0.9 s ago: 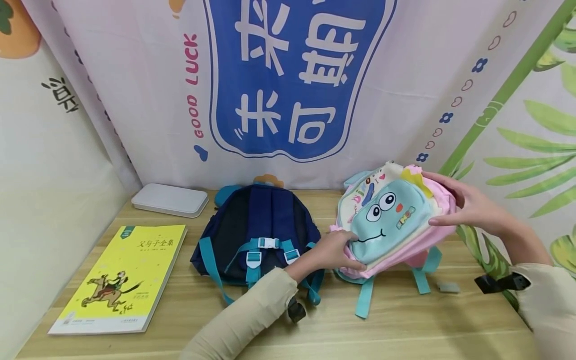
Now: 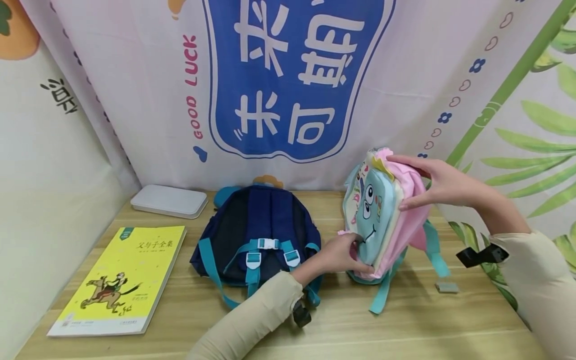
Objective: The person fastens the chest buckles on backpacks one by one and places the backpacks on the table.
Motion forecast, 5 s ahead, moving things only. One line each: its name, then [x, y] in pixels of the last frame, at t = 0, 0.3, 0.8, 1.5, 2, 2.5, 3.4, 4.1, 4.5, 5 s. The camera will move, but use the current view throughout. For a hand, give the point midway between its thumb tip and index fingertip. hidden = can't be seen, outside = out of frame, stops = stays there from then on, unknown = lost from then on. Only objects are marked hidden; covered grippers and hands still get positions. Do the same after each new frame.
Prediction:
pink and light blue cartoon backpack: [383, 215] [378, 213] [371, 212] [365, 213] [363, 213] [358, 213] [349, 214] [344, 216] [340, 217] [338, 220]
left hand: [360, 257] [356, 255] [352, 213] [353, 175] [358, 172] [345, 173] [329, 176] [318, 180] [311, 185] [304, 192]
right hand: [385, 183] [373, 180] [363, 178] [356, 178] [354, 179] [356, 188] [357, 220] [357, 235] [355, 240] [356, 244]

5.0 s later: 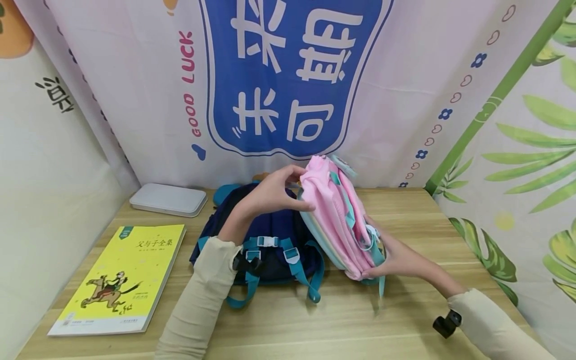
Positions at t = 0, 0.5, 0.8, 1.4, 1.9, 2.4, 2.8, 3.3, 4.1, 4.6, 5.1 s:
pink and light blue cartoon backpack: [337, 218] [341, 221] [343, 223] [351, 227] [359, 229] [366, 230] [371, 230] [375, 229] [372, 230] stops
left hand: [303, 189] [302, 195] [303, 199] [305, 212] [310, 223] [318, 235] [323, 243] [329, 241] [328, 244] [327, 239] [327, 239]
right hand: [356, 241] [362, 242] [363, 243] [375, 244] [386, 245] [395, 243] [399, 242] stops

